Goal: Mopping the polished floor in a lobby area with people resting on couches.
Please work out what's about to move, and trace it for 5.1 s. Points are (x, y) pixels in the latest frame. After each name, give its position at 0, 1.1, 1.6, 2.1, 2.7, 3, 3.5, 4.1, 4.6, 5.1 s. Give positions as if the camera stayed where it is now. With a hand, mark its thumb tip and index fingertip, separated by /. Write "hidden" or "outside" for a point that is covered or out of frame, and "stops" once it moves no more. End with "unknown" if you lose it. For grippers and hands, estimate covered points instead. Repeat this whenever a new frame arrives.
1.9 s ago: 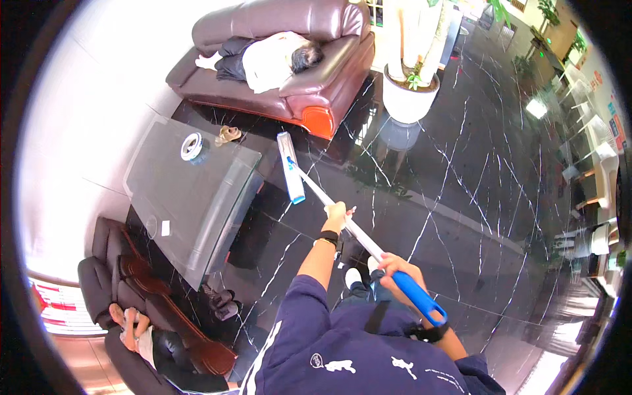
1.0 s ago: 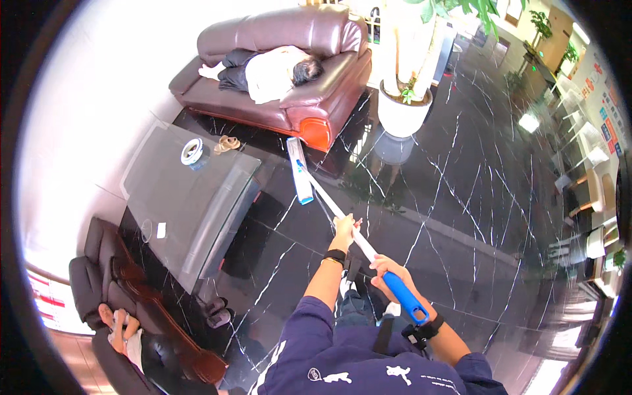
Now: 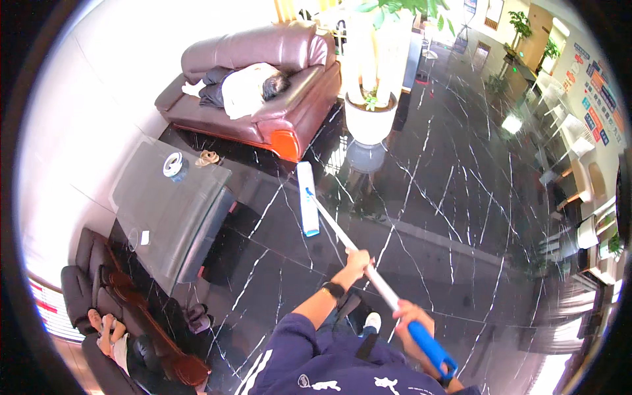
blue and white flat mop: (349, 244) (320, 175) (335, 132) (334, 101) (341, 96) (346, 101) (339, 99) (331, 81) (340, 105) (361, 140)
left hand: (369, 254)/(361, 252) (341, 199)/(333, 195) (355, 156)/(351, 159) (344, 130)/(342, 130) (352, 127)/(351, 126) (352, 131)/(353, 130) (345, 128)/(345, 126) (346, 121)/(348, 121) (357, 149)/(357, 149) (384, 187)/(378, 187)
right hand: (397, 327)/(406, 326) (334, 242)/(342, 238) (365, 157)/(370, 150) (365, 50)/(371, 63) (366, 44)/(371, 59) (377, 56)/(380, 71) (341, 62)/(343, 71) (329, 51)/(333, 62) (372, 77)/(375, 95) (427, 147)/(431, 172)

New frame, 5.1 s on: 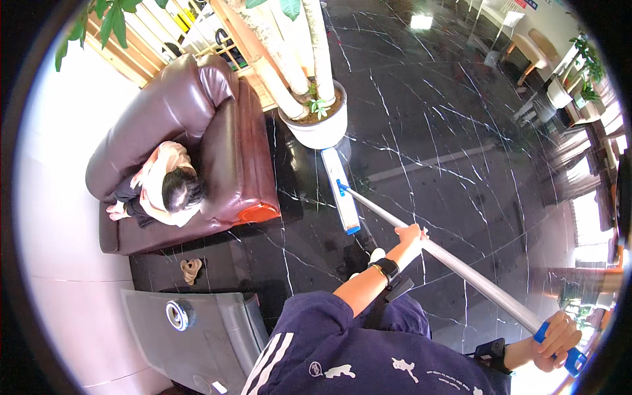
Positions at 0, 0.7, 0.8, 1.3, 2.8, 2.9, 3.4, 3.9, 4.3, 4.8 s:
blue and white flat mop: (395, 222) (347, 268) (344, 268) (405, 290) (445, 300) (470, 304) (490, 301) (432, 263) (464, 263) (432, 248)
left hand: (420, 226)/(411, 227) (389, 255)/(380, 256) (384, 256)/(377, 256) (420, 275)/(412, 275) (449, 285)/(432, 287) (478, 286)/(464, 290) (482, 282)/(473, 283) (446, 249)/(432, 251) (466, 247)/(461, 248) (444, 233)/(435, 238)
right hand: (565, 353)/(561, 354) (546, 355)/(537, 357) (543, 351)/(534, 353) (556, 342)/(551, 348) (576, 324)/(572, 325) (594, 326)/(589, 329) (588, 335)/(585, 334) (513, 292)/(513, 289) (575, 304)/(573, 298) (522, 283)/(522, 282)

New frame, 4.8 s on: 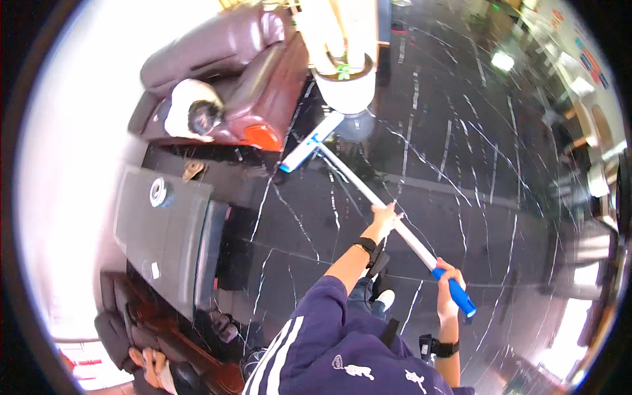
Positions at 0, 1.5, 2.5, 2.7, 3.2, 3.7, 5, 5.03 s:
blue and white flat mop: (369, 196) (422, 187) (392, 194) (389, 205) (390, 193) (429, 241) (460, 248) (459, 243)
left hand: (400, 206)/(390, 207) (438, 207)/(435, 210) (413, 232)/(404, 228) (414, 249)/(403, 247) (401, 229)/(395, 220) (439, 269)/(425, 257) (460, 280)/(450, 269) (463, 273)/(451, 262)
right hand: (445, 279)/(447, 280) (464, 273)/(465, 273) (417, 329)/(421, 299) (417, 353)/(421, 320) (410, 313)/(410, 293) outside/(480, 373) (474, 363)/(484, 344) (475, 355)/(484, 336)

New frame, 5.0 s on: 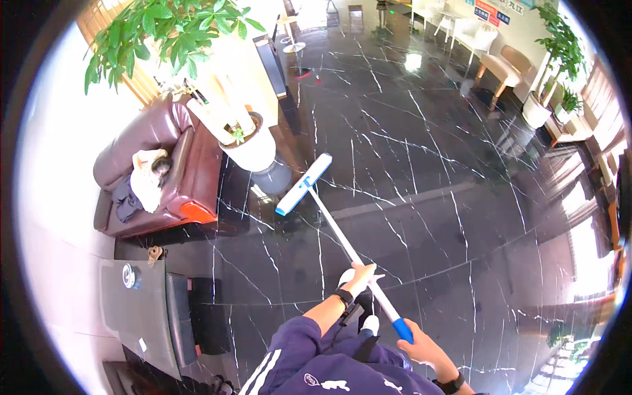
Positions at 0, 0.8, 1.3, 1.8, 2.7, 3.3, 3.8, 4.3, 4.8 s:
blue and white flat mop: (345, 243) (316, 135) (312, 99) (302, 84) (312, 76) (306, 104) (284, 104) (288, 107) (289, 76)
left hand: (376, 269)/(364, 264) (349, 159)/(342, 161) (338, 120)/(334, 123) (323, 102)/(320, 104) (334, 94)/(326, 98) (334, 123)/(326, 128) (304, 128)/(289, 131) (312, 136)/(303, 135) (308, 104)/(302, 111)
right hand: (403, 343)/(411, 321) (348, 178)/(354, 170) (335, 122)/(341, 122) (318, 102)/(324, 99) (344, 63)/(350, 66) (379, 75)/(378, 89) (343, 76)/(344, 89) (347, 71)/(348, 81) (350, 23)/(344, 32)

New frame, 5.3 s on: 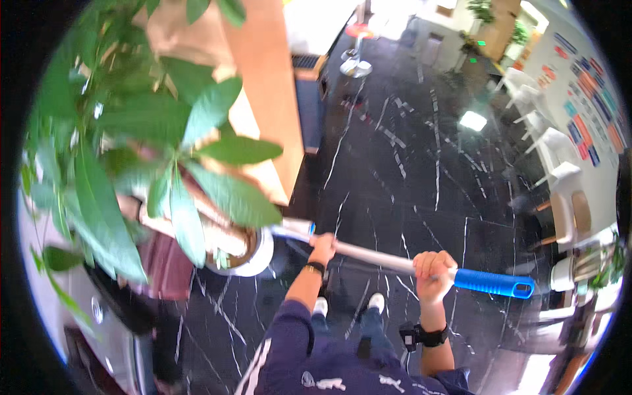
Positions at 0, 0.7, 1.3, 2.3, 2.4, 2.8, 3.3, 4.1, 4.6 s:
blue and white flat mop: (342, 248) (407, 280) (399, 273) (383, 287) (397, 302) (357, 384) outside outside outside
left hand: (329, 243)/(325, 240) (419, 276)/(404, 275) (379, 264)/(366, 255) (407, 256)/(403, 257) (411, 267)/(407, 267) (366, 327)/(368, 326) (327, 378)/(334, 379) (373, 378)/(380, 375) outside
right hand: (438, 266)/(436, 276) (550, 273)/(546, 286) (519, 292)/(513, 295) (533, 282)/(530, 286) (541, 305)/(537, 308) outside outside (428, 389)/(400, 383) (384, 384)/(355, 383)

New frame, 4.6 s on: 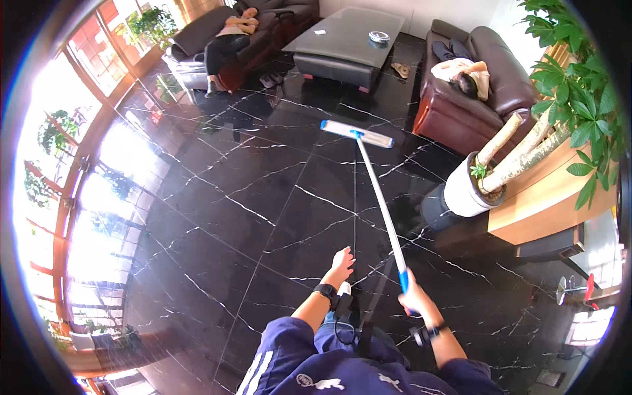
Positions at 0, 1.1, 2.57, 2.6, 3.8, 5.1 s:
blue and white flat mop: (381, 199) (379, 208) (357, 270) (359, 268) (380, 319) (408, 348)
left hand: (355, 248)/(356, 251) (284, 294)/(287, 294) (322, 383)/(326, 382) (323, 386)/(326, 385) outside outside
right hand: (409, 301)/(417, 271) (454, 328)/(456, 316) (458, 372)/(459, 364) (456, 366)/(457, 359) outside outside

